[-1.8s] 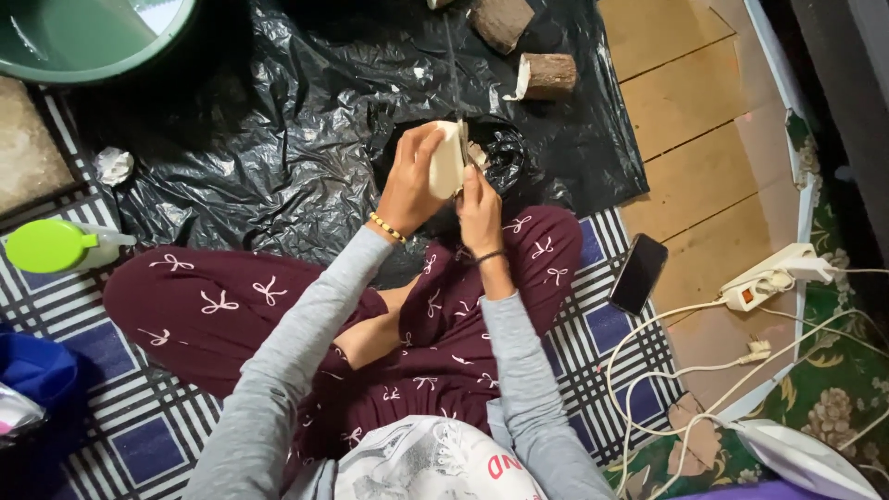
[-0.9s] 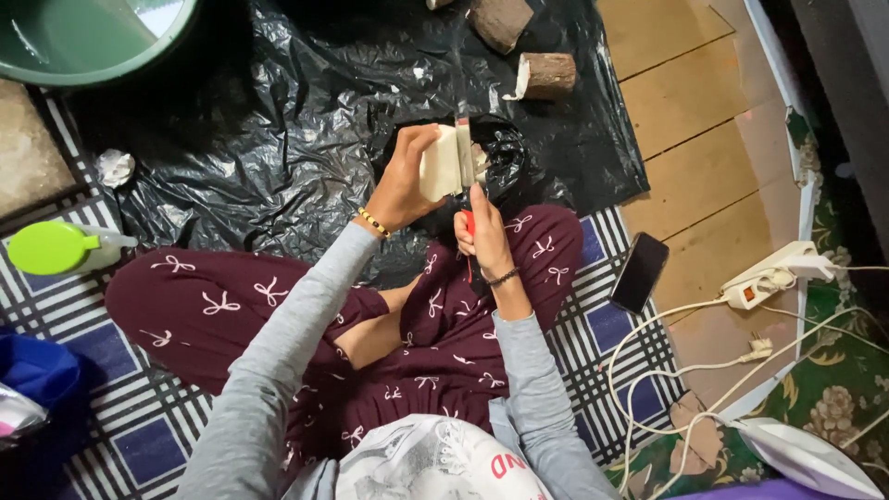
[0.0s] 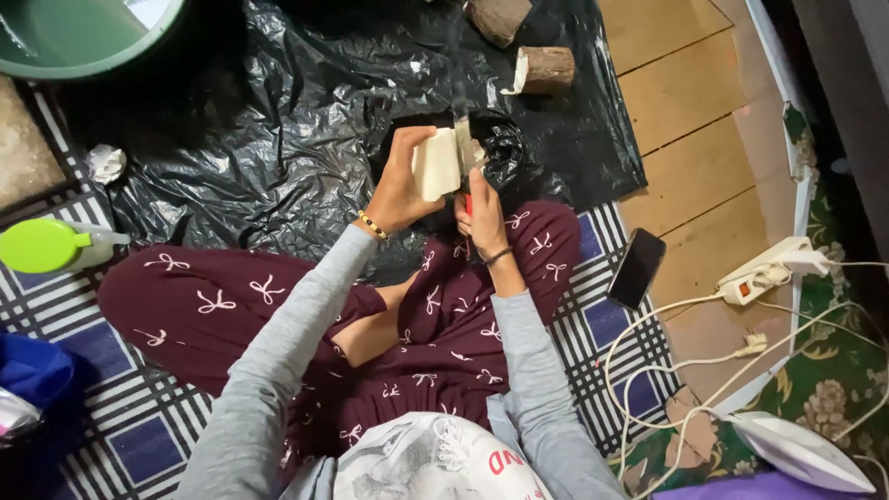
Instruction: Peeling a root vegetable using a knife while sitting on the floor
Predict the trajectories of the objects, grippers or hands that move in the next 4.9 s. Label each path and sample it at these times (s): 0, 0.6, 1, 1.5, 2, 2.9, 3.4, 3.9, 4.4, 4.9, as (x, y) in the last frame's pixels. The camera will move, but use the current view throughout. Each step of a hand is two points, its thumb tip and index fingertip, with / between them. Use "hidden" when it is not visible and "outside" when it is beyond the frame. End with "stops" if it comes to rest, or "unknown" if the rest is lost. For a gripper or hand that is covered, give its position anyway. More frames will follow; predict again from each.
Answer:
right hand: (480, 170)/(456, 198) (470, 179)/(466, 158) (471, 177)/(458, 170) (459, 172)/(452, 199) (466, 173)/(466, 208) (462, 174)/(449, 204) (479, 162)/(470, 204) (466, 171)/(452, 196) (469, 161)/(456, 187) (479, 160)/(467, 190)

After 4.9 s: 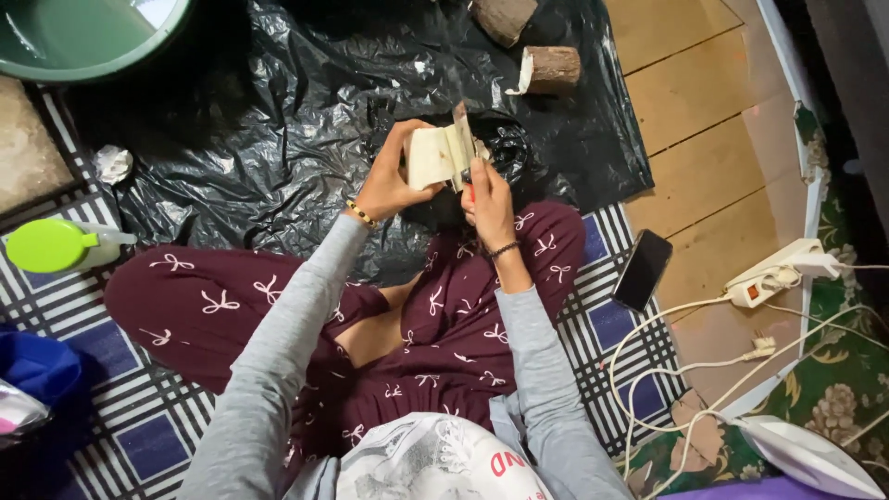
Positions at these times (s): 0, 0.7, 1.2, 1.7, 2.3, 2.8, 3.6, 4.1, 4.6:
knife with red and black handle: (463, 132) (498, 126) (468, 143) (437, 149) (451, 146) (471, 124) (461, 144) (410, 167) (410, 167)
peeled white cassava piece: (429, 157) (420, 160) (426, 157) (426, 168) (430, 166) (450, 172) (417, 145) (431, 149) (442, 154)
left hand: (443, 187)/(428, 127) (445, 184)/(419, 130) (442, 179)/(426, 129) (438, 194)/(429, 141) (435, 188)/(435, 136) (459, 191)/(456, 146) (433, 175)/(409, 114) (435, 186)/(430, 113) (441, 192)/(443, 127)
right hand: (478, 157)/(466, 187) (507, 141)/(488, 157) (468, 179)/(479, 142) (453, 189)/(452, 154) (471, 171)/(457, 203) (479, 163)/(462, 192) (485, 182)/(497, 140) (444, 198)/(466, 135) (444, 198)/(457, 132)

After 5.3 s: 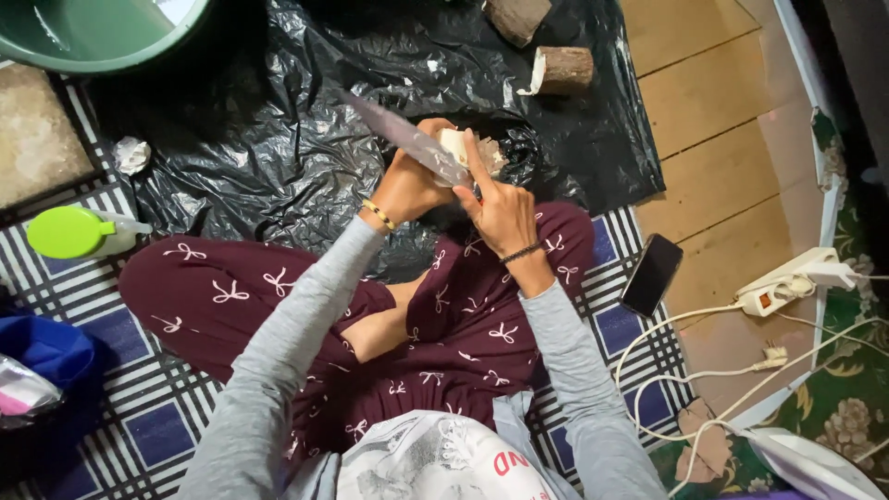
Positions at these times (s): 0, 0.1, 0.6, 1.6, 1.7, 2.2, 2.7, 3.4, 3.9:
knife with red and black handle: (426, 150) (430, 137) (498, 133) (439, 151) (427, 150) (482, 142) (456, 133) (480, 148) (471, 153)
peeled white cassava piece: (451, 149) (456, 149) (437, 154) (420, 168) (424, 172) (433, 186) (422, 179) (384, 99) outside
left hand: (456, 189)/(454, 129) (466, 184)/(451, 128) (458, 188)/(435, 123) (414, 189)/(427, 130) (421, 196)/(430, 132) (423, 205)/(438, 155) (393, 176)/(432, 151) (393, 115)/(381, 59) outside
right hand: (453, 189)/(467, 133) (460, 180)/(473, 129) (514, 146)/(493, 201) (462, 198)/(486, 136) (448, 196)/(471, 133) (492, 173)/(481, 161) (489, 187)/(460, 227) (497, 174)/(477, 217) (483, 191)/(477, 202)

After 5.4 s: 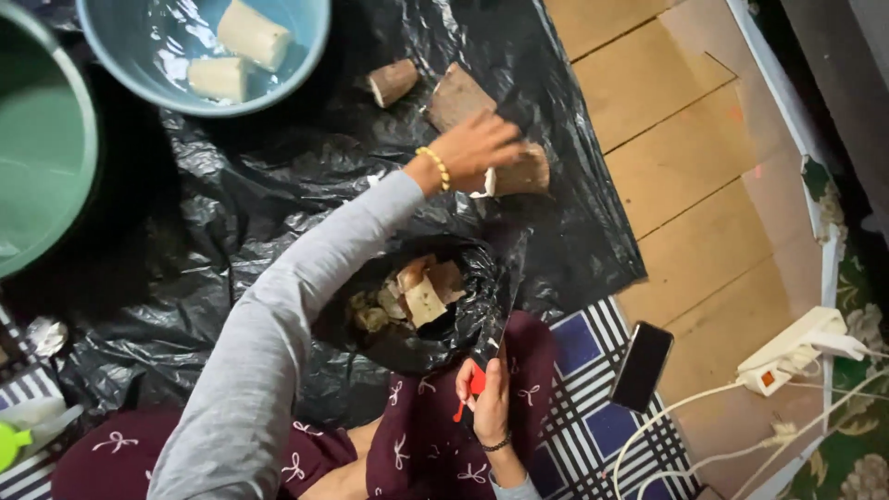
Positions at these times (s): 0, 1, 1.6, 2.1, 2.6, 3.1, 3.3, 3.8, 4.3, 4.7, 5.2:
knife with red and black handle: (501, 306) (544, 311) (431, 264) (413, 274) (483, 238) (465, 248) (477, 267) (407, 281) (420, 285) (418, 277) (367, 353)
thick brown-skinned cassava piece: (518, 171) (466, 194) (391, 251) (394, 261) (411, 301) (404, 303) (393, 270) (389, 276) (402, 287) (400, 276) (392, 289)
left hand: (502, 153)/(516, 145) (439, 195)/(447, 177) (342, 232)/(396, 232) (357, 242)/(395, 244) (344, 276)/(415, 275) (364, 274)/(418, 278) (345, 252)/(397, 257) (345, 257)/(393, 254) (368, 264)/(406, 261) (363, 256)/(404, 256) (326, 272)/(379, 287)
right hand: (494, 359)/(469, 342) (517, 359)/(540, 339) (453, 335)/(460, 311) (430, 335)/(441, 309) (443, 310)/(475, 278) (439, 317)/(464, 293) (480, 329)/(484, 315) (432, 346)/(444, 334) (434, 343)/(442, 330) (438, 333)/(445, 326) (398, 401)/(428, 329)

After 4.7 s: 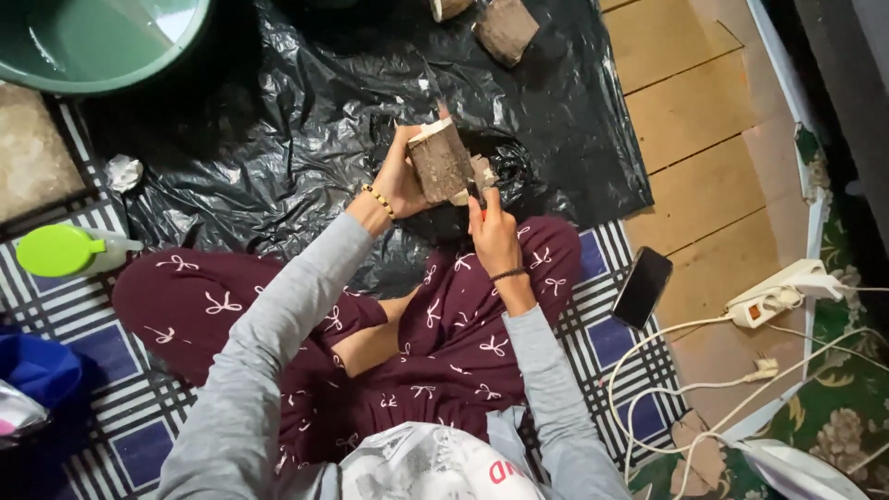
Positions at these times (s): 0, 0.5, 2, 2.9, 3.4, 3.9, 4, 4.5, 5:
knife with red and black handle: (460, 153) (430, 173) (443, 162) (441, 143) (444, 160) (442, 165) (438, 162) (448, 147) (442, 155)
thick brown-skinned cassava piece: (439, 161) (442, 150) (427, 173) (427, 168) (425, 176) (418, 164) stops
left hand: (421, 120)/(445, 142) (401, 107)/(436, 137) (404, 135)/(438, 166) (408, 135)/(431, 152) (403, 143)/(433, 167) (394, 145)/(415, 150) (402, 145)/(418, 150) (405, 149)/(400, 136) (409, 140)/(414, 145)
right hand: (472, 203)/(476, 202) (451, 217)/(481, 158) (476, 191)/(454, 165) (459, 195)/(462, 153) (469, 204)/(457, 172) (460, 208)/(455, 163) (457, 202)/(453, 159) (482, 196)/(476, 255) (474, 202)/(472, 259)

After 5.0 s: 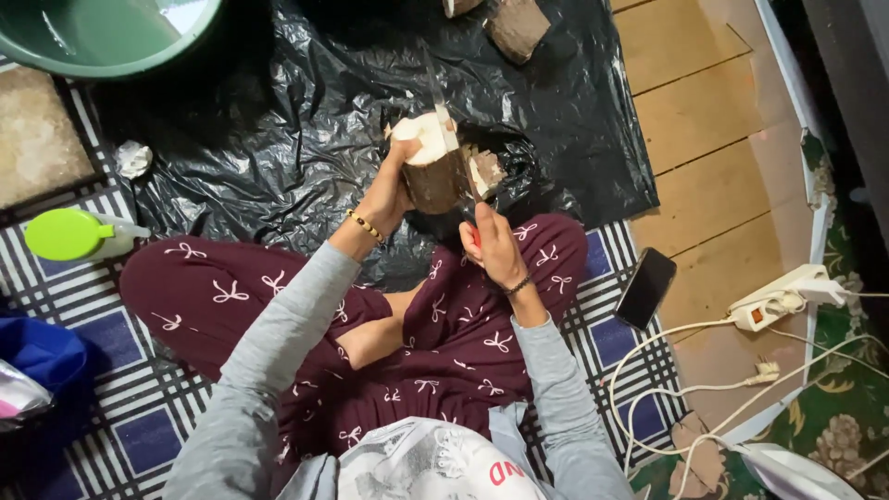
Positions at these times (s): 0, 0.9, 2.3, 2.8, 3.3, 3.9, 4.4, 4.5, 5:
knife with red and black handle: (453, 150) (456, 159) (457, 174) (465, 168) (445, 159) (456, 173) (450, 152) (451, 156) (457, 164)
thick brown-skinned cassava piece: (432, 161) (430, 163) (434, 170) (441, 163) (436, 167) (434, 179) (435, 175) (436, 174) (431, 169)
left hand: (420, 134)/(423, 139) (422, 154)/(409, 138) (415, 128)/(449, 152) (419, 128)/(452, 149) (417, 131)/(440, 146) (417, 146)/(440, 169) (420, 140)/(437, 158) (425, 141)/(440, 157) (412, 134)/(432, 154)
right hand: (484, 199)/(479, 256) (468, 198)/(472, 154) (479, 221)/(474, 174) (485, 210)/(482, 162) (468, 207)/(477, 161) (480, 211)/(465, 191) (469, 205)/(470, 180) (466, 206)/(474, 178) (481, 195)/(464, 180)

